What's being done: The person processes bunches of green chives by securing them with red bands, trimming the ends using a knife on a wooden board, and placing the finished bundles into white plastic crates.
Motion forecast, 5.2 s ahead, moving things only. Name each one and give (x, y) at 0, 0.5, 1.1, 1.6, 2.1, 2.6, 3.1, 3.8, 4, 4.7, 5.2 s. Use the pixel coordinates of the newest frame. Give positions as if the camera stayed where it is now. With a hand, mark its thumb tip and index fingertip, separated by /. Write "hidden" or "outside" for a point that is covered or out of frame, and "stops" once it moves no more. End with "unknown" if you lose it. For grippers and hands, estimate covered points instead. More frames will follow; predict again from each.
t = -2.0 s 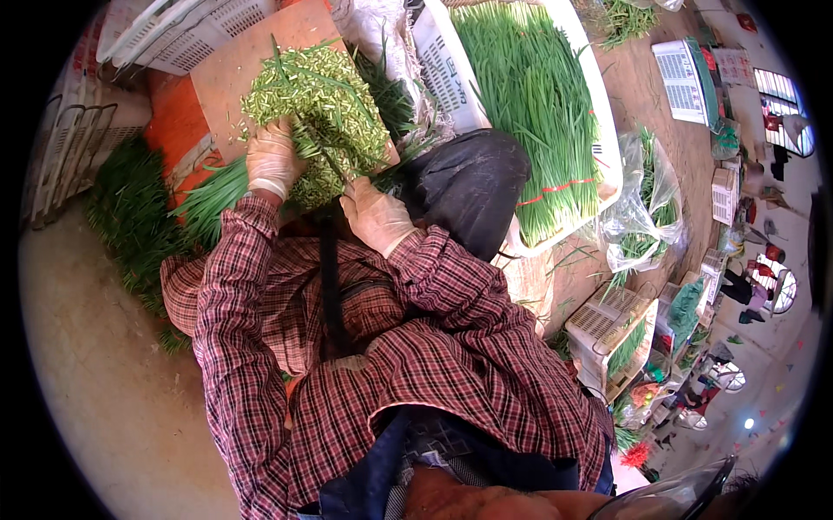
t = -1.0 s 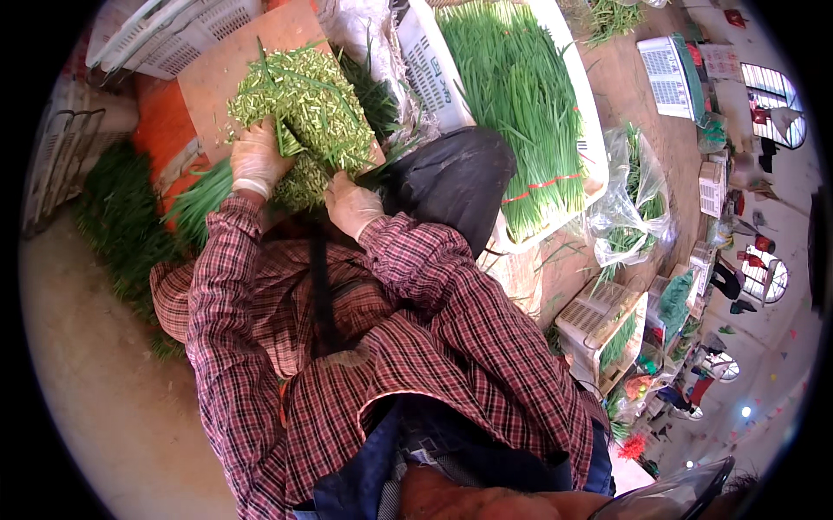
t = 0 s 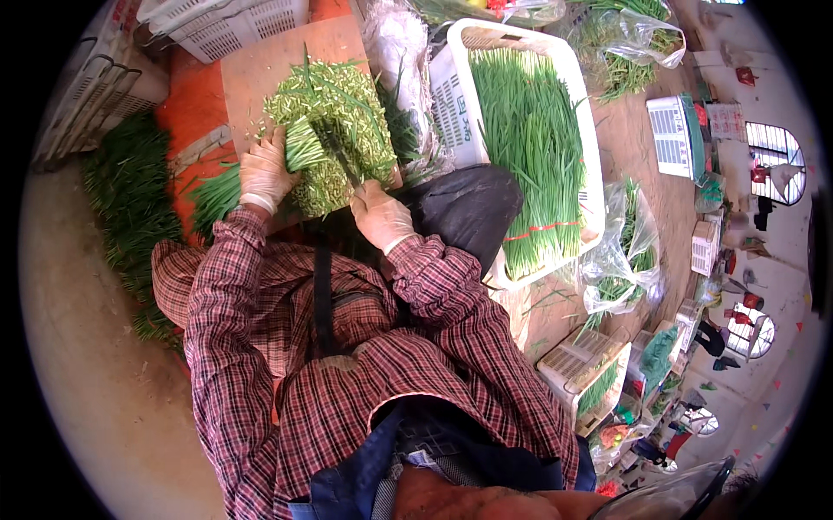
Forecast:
chive bunch with red band: (260, 169) (288, 188) (318, 182) (313, 160) (283, 117) (269, 122) (252, 131) (293, 131) (295, 132) (293, 116) (290, 131)
left hand: (294, 170)/(278, 124) (206, 134)/(249, 95) (287, 96)/(269, 63) (228, 101)/(205, 36) (285, 150)/(289, 123) (292, 151)/(298, 126) (275, 155)/(286, 132) (323, 184)/(309, 150) (331, 192)/(314, 157) (315, 173)/(300, 140) (304, 173)/(300, 138)
right hand: (353, 196)/(367, 191) (338, 145)/(339, 115) (314, 201)/(348, 122) (333, 186)/(317, 120) (337, 184)/(335, 156) (333, 217)/(347, 213) (331, 222)/(340, 219) (252, 135)/(254, 95) (243, 94)/(252, 67) (425, 119)/(406, 119) (356, 177)/(372, 127)

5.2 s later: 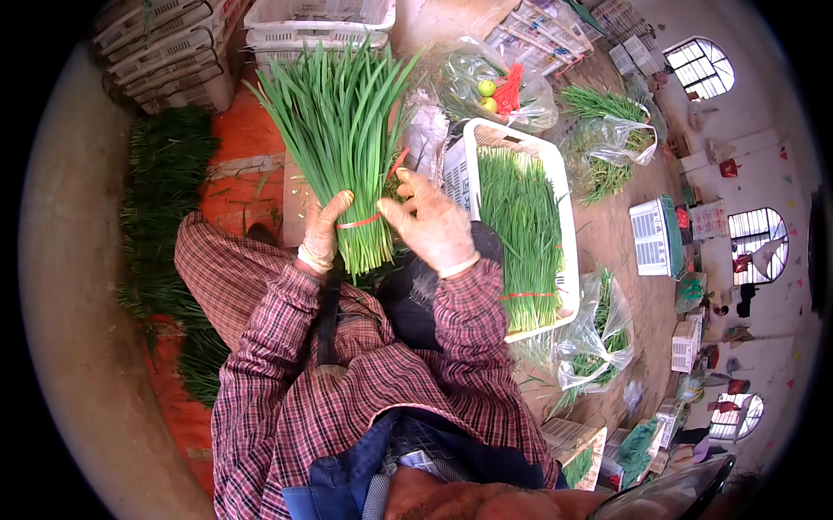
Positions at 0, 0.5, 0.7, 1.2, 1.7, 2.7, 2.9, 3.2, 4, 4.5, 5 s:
chive bunch with red band: (345, 162) (371, 186) (366, 190) (371, 184) (403, 181) (423, 175) (414, 180) (379, 192) (350, 186) (352, 187) (366, 198)
left hand: (347, 195)/(348, 173) (325, 182)/(328, 172) (319, 217)/(332, 226) (283, 207)/(295, 210) (330, 246)/(328, 214) (362, 291)/(351, 295) (346, 255)/(349, 241) (351, 193)/(377, 181) (352, 201)/(354, 181) (348, 193)/(358, 183) (358, 209)/(369, 197)
right hand: (387, 206)/(405, 174) (400, 214)/(370, 206) (399, 227)/(361, 223) (412, 222)/(354, 214) (441, 223)/(386, 205) (446, 223)/(406, 202) (448, 227)/(397, 209) (425, 227)/(370, 224) (377, 192)/(382, 184) (395, 222)/(391, 212) (371, 162)/(375, 134)

